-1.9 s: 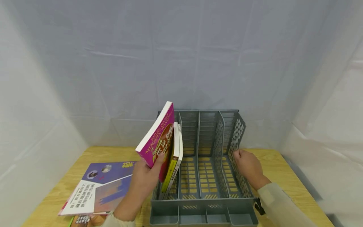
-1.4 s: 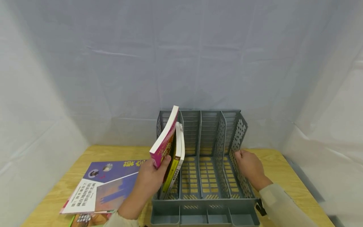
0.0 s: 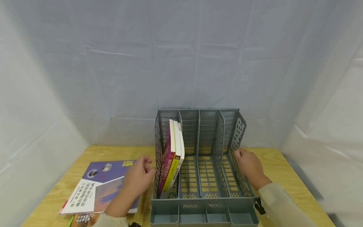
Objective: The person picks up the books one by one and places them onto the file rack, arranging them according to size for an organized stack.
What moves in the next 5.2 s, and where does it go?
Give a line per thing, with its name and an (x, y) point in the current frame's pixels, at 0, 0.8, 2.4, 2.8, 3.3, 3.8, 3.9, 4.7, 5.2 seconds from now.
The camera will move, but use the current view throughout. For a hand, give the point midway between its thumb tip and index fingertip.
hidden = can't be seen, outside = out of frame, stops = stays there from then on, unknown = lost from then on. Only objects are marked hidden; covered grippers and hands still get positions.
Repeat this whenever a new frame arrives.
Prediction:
purple and white art book: (105, 186) (107, 186) (109, 187) (109, 187) (100, 188) (100, 188) (100, 188) (110, 184) (113, 187)
left hand: (152, 164) (154, 173) (84, 183) (86, 185) (76, 181) unknown

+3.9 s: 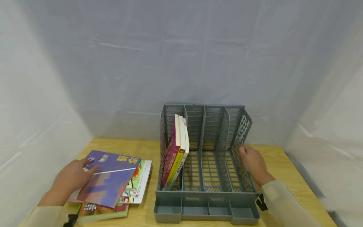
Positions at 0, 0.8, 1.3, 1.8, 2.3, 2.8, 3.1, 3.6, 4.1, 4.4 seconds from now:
purple and white art book: (106, 178) (116, 174) (119, 177) (120, 172) (122, 166) (113, 146) (120, 145) (116, 145) (106, 134) hidden
left hand: (93, 163) (122, 188) (123, 193) unknown

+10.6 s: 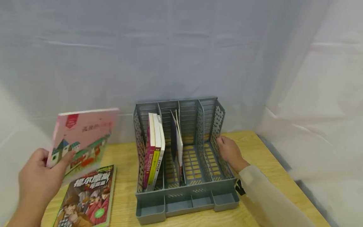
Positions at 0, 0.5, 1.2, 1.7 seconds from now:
pink picture book with a crab: (83, 143) (91, 149) (93, 150) hidden
left hand: (67, 157) (89, 161) (90, 161) unknown

